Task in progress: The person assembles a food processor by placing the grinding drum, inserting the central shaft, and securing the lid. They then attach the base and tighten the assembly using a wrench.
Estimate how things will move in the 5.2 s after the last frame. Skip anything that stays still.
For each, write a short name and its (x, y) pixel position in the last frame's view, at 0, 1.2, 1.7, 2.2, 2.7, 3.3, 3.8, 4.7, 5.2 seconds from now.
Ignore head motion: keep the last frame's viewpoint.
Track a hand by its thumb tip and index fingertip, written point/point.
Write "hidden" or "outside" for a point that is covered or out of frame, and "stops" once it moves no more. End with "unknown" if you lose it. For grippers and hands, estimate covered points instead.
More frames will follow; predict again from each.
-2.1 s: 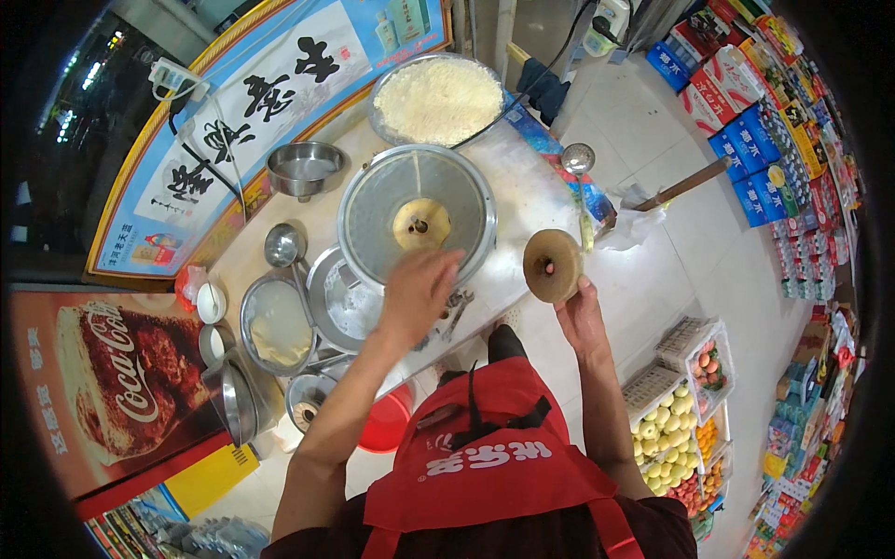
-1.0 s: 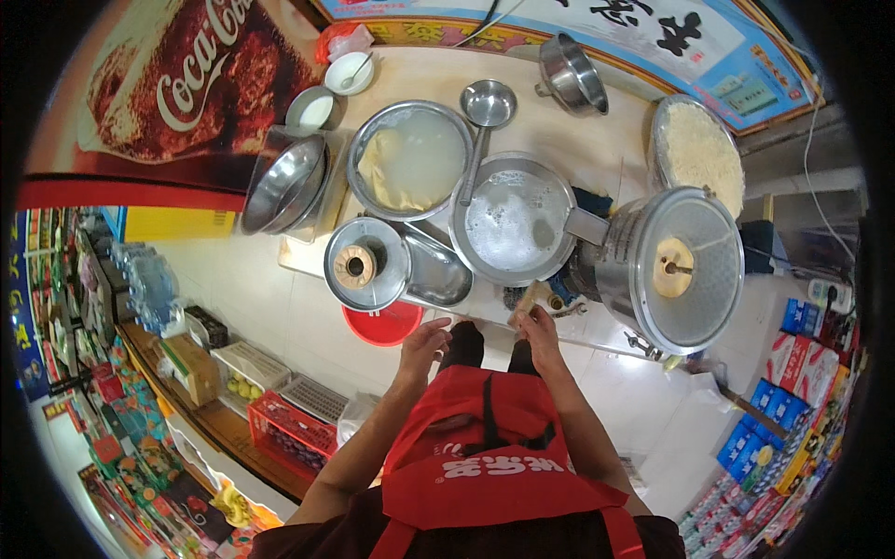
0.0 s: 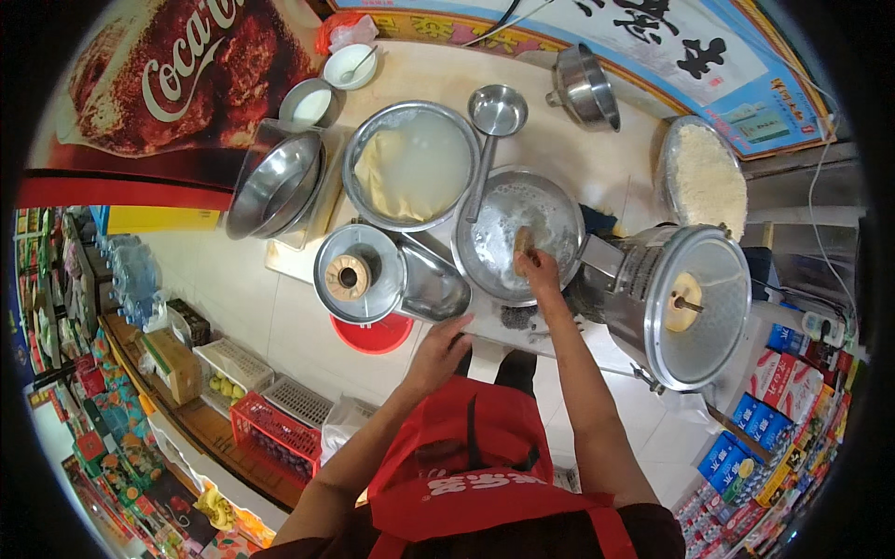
round tan grinding stone: (523, 246) (546, 268) (595, 294) (536, 288) (535, 292) (526, 296) (535, 301) (603, 311) (599, 318)
left hand: (471, 344)/(468, 316) (524, 269)/(528, 263) (579, 342)/(583, 280) (537, 292)/(531, 253) (536, 297)/(533, 260) (527, 301)/(524, 264) (536, 306)/(534, 269) (582, 293)/(599, 273) (586, 301)/(599, 274)
right hand: (514, 253)/(518, 256) (543, 313)/(576, 270) (613, 293)/(585, 257) (667, 288)/(675, 260) (653, 275)/(660, 255) (724, 297)/(753, 290) (762, 319)/(767, 307) (674, 310)/(667, 303) (661, 313)/(656, 307)

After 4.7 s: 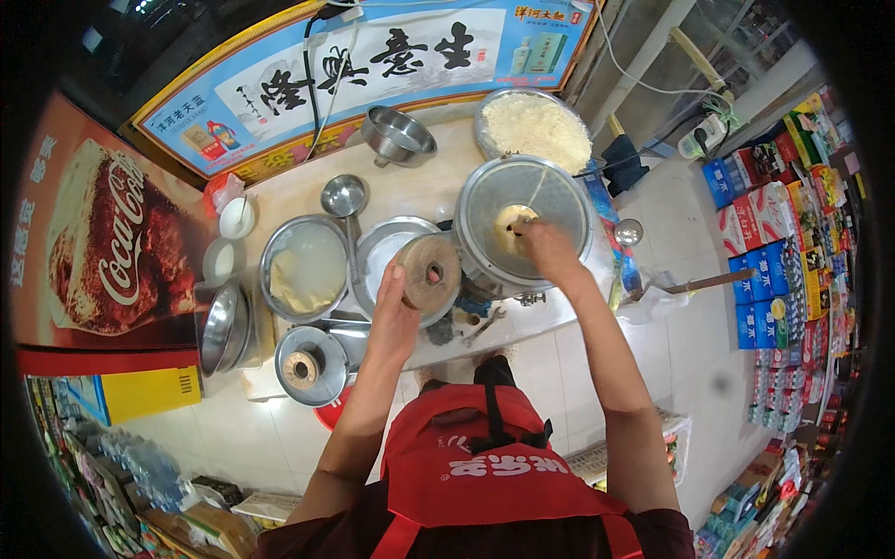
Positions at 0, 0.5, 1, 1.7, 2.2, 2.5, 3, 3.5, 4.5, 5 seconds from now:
round tan grinding stone: (428, 273) (429, 278) (418, 282) (418, 283) (419, 279) (423, 278) (482, 267) (491, 259) (503, 268) (571, 230)
left hand: (395, 269)/(411, 252) (401, 272)/(413, 253) (397, 276)/(402, 257) (397, 280)/(402, 260) (398, 276)/(402, 256) (384, 272)/(405, 255) (443, 291)/(450, 251) (485, 292)/(479, 257) (496, 269)/(487, 239) (517, 284)/(477, 218)
right hand: (527, 239)/(521, 238) (528, 249)/(525, 250) (535, 241)/(534, 240) (536, 238)/(537, 235) (526, 247)/(520, 245) (536, 250)/(529, 246) (521, 246)/(473, 222) (512, 256)/(487, 219) (489, 312)/(513, 217) (586, 242)/(561, 208)

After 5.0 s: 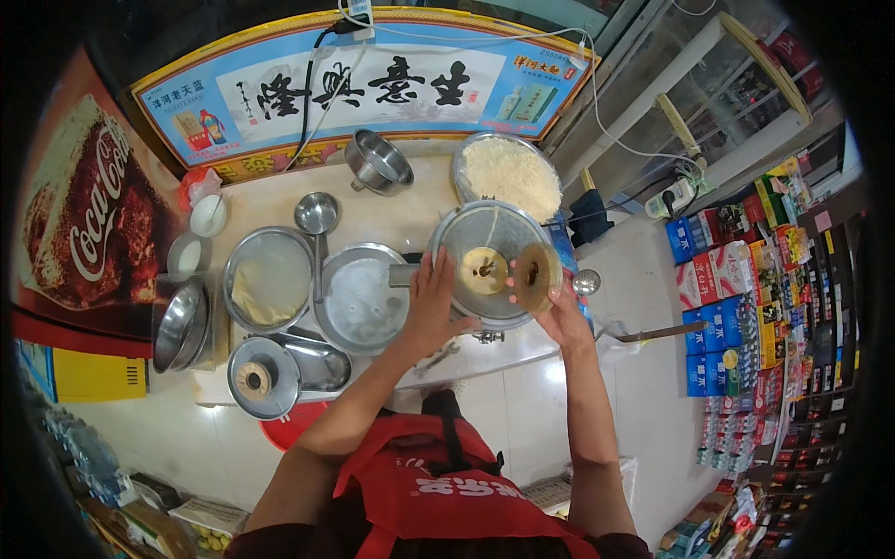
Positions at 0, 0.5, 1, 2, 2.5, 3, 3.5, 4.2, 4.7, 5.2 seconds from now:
round tan grinding stone: (536, 277) (492, 258) (486, 270) stops
right hand: (549, 289)/(528, 255) (487, 291)/(507, 222) (505, 292)/(499, 270) (498, 307)/(492, 285) (493, 308)/(490, 288) (508, 349)/(513, 341) (417, 369)/(423, 359) (388, 341)/(388, 333) (396, 340)/(397, 334) (572, 297)/(581, 291)

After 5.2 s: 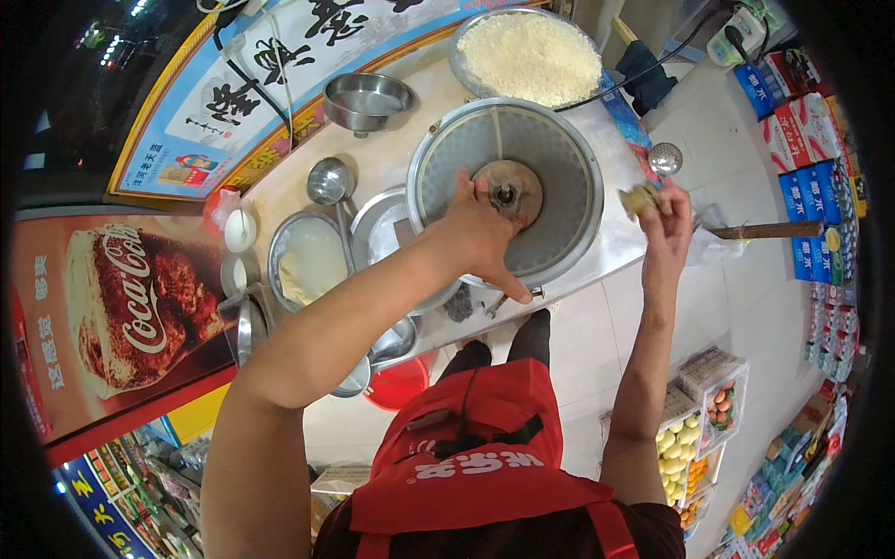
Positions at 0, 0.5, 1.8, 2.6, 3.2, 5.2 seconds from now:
brass impeller hub: (640, 201) (504, 192) (505, 194) (505, 194) (505, 194) hidden
small metal nut: hidden hidden hidden (568, 277) (507, 191) hidden
left hand: (512, 307)/(509, 218) (514, 304)/(509, 217) (504, 296)/(507, 205) (505, 308)/(521, 214) (496, 305)/(506, 220) (528, 284)/(507, 240)
right hand: (639, 207)/(650, 196) (518, 202)/(515, 180) (481, 311)/(484, 306) (571, 270)/(567, 264) (537, 193)/(530, 170) (514, 192)/(523, 174)

